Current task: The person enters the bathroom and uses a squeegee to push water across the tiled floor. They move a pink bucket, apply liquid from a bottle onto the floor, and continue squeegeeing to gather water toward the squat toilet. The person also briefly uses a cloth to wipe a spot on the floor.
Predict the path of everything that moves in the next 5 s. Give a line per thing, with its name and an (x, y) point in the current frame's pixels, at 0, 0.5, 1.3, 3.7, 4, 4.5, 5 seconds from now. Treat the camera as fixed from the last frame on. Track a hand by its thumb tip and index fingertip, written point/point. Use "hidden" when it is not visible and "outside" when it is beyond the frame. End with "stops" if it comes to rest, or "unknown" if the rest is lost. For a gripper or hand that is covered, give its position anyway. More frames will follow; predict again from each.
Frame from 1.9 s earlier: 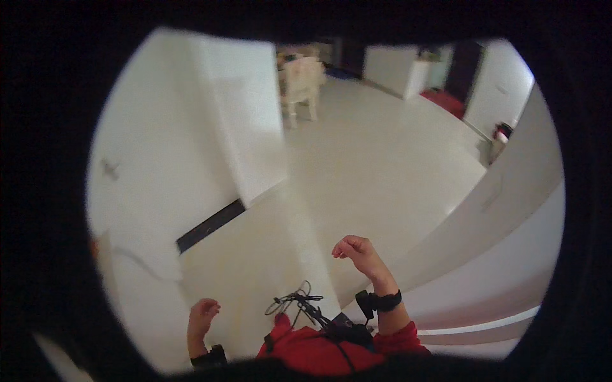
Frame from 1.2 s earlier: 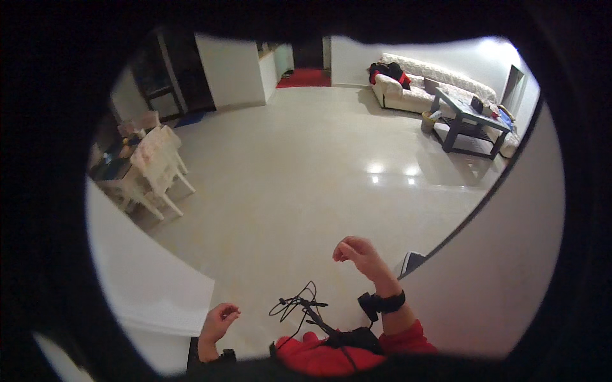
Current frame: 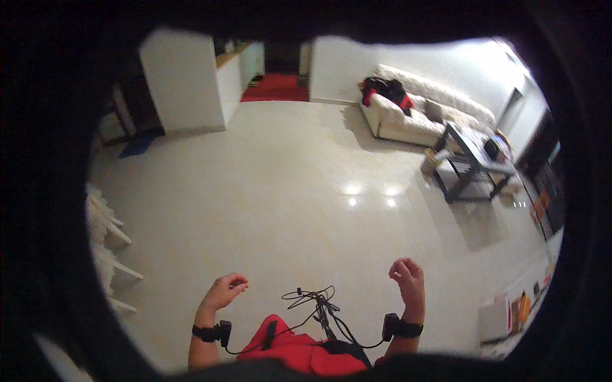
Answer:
left hand: (244, 288)/(245, 285) (257, 144)/(258, 144) (266, 87)/(266, 88) (274, 34)/(275, 35) (277, 32)/(279, 32) (287, 30)/(288, 31) (305, 29)/(306, 29)
right hand: (400, 262)/(396, 264) (381, 177)/(381, 178) (312, 69)/(311, 71) (282, 34)/(282, 34) (286, 30)/(286, 30) (296, 26)/(296, 26) (310, 27)/(310, 27)

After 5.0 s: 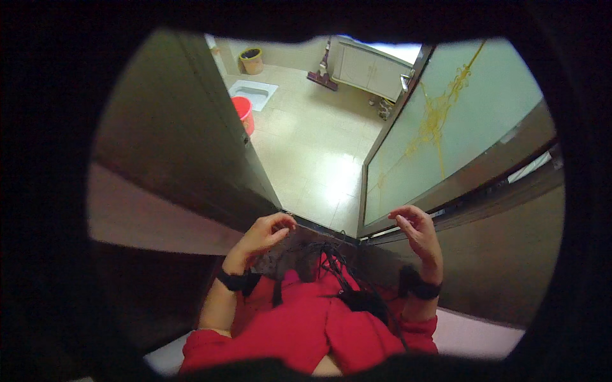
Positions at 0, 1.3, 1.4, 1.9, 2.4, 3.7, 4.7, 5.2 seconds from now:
long-handled metal floor squeegee: hidden (151, 133) (151, 133) (151, 133) (151, 133) (158, 50) (283, 54) (300, 116)
left hand: (287, 231)/(293, 225) (261, 75)/(261, 77) (249, 74)/(249, 75) (189, 65)/(188, 66) (145, 73)/(142, 74) (144, 48)/(143, 50) (265, 37)/(265, 36) (283, 88)/(286, 97)
right hand: (399, 218)/(394, 215) (314, 33)/(314, 34) (303, 28)/(303, 29) (250, 15)/(249, 16) (217, 15)/(217, 15) (205, 28)/(206, 30) (287, 68)/(283, 68) (297, 133)/(296, 131)

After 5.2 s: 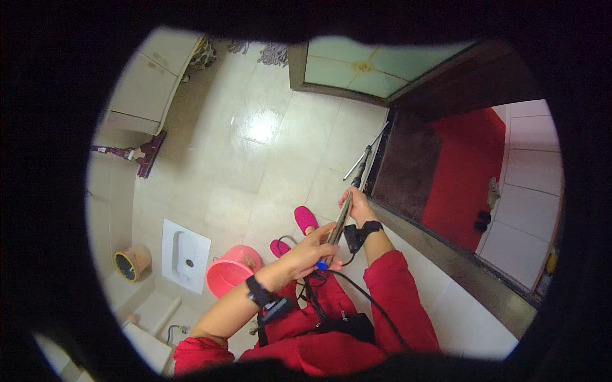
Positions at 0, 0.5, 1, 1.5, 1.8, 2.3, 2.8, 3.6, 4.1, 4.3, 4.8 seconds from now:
long-handled metal floor squeegee: (353, 189) (283, 208) (317, 208) (229, 262) (278, 249) (251, 264) (281, 237) (170, 219) (161, 121) (161, 99) (197, 67)
frosted glass door with gold ornament: (373, 67) (373, 67) (373, 67) (373, 67) (373, 67) (373, 67) (373, 67) (373, 67) outside outside (454, 72)
left hand: (336, 245)/(341, 230) (257, 285)/(261, 271) (295, 275)/(298, 256) (228, 339)/(225, 322) (251, 318)/(255, 300) (231, 336)/(232, 321) (252, 295)/(258, 279) (183, 297)/(182, 277) (146, 193)/(154, 181) (137, 172)/(147, 158) (155, 136)/(170, 123)
right hand: (348, 188)/(348, 192) (271, 223)/(271, 227) (313, 213)/(312, 217) (226, 269)/(228, 273) (276, 253)/(279, 257) (247, 277)/(253, 272) (278, 243)/(278, 247) (213, 204)/(220, 191) outside outside (293, 72)/(300, 71)

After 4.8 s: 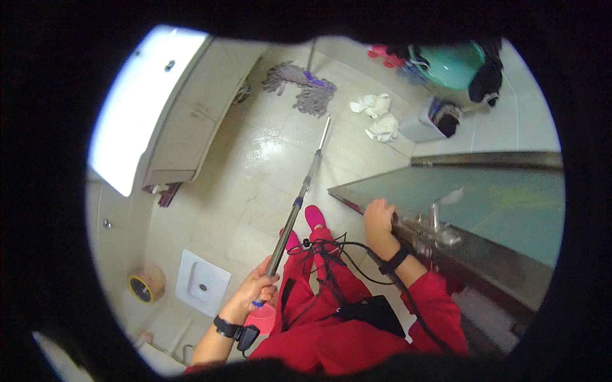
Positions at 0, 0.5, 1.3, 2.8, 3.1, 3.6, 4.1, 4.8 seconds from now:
long-handled metal floor squeegee: (297, 202) (370, 209) (384, 153) hidden (344, 84) (362, 76) (408, 60) (428, 91)
frosted glass door with gold ornament: (478, 205) (486, 232) stops
white cloth: (377, 117) (377, 117) (377, 117) (381, 95) (429, 88) (441, 101) (442, 107) (442, 107)
left hand: (276, 281)/(275, 256) (336, 256)/(340, 240) (324, 156)/(340, 160) unknown
right hand: (372, 213)/(375, 208) (415, 278)/(417, 265) (428, 220)/(434, 208) (386, 109)/(387, 110) (434, 99)/(437, 100) (452, 107)/(460, 110) (442, 119)/(442, 119) (412, 103)/(411, 106)

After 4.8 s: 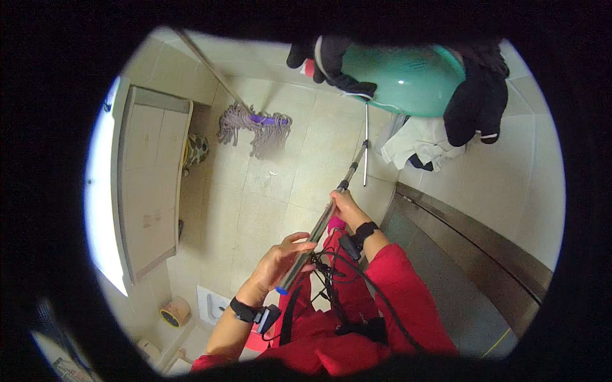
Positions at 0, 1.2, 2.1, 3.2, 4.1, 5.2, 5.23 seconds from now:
long-handled metal floor squeegee: (341, 188) (318, 287) (217, 309) (164, 260) (144, 270) (138, 124) (138, 125)
string mop with purple fittings: (254, 120) (254, 120) (254, 120) (147, 46) (26, 134) (158, 65) (164, 64)
left hand: (302, 256)/(312, 240) (277, 337)/(284, 319) (205, 365)/(205, 353) (170, 306)/(176, 296) (157, 313)/(163, 299) (143, 156)/(149, 151) (144, 158)/(149, 155)
right hand: (331, 192)/(333, 194) (312, 281)/(314, 281) (221, 314)/(230, 309) (150, 20)/(155, 17) unknown

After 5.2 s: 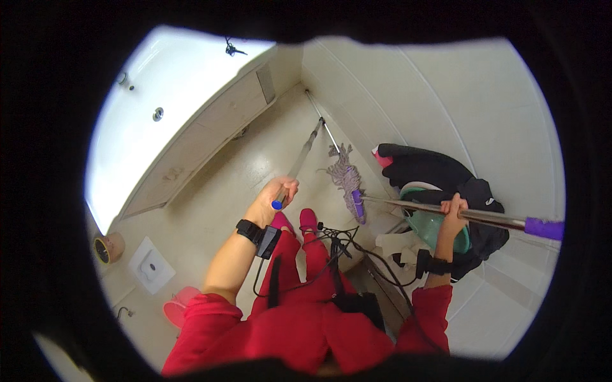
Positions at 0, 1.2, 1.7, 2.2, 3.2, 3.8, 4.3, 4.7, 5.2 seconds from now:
long-handled metal floor squeegee: (304, 153) (279, 199) (248, 226) (200, 273) (205, 229) (211, 242) (197, 272) (166, 286) (213, 272)
string mop with purple fittings: (411, 204) (398, 223) (389, 212) (370, 171) (333, 99) (317, 121) stops
left hand: (291, 183)/(295, 184) (268, 252)/(269, 239) (239, 281)/(241, 270) (206, 327)/(206, 317) (224, 291)/(217, 278) (230, 287)/(231, 278) (195, 327)/(195, 315) (165, 344)/(167, 331) (184, 312)/(191, 298)
right hand: (456, 199)/(452, 210) (443, 217)/(438, 225) (426, 205)/(419, 219) (383, 128)/(383, 149) (327, 58)/(344, 51) (243, 228)/(256, 220) (219, 285)/(219, 281) (177, 307)/(184, 307) (220, 277)/(221, 281)

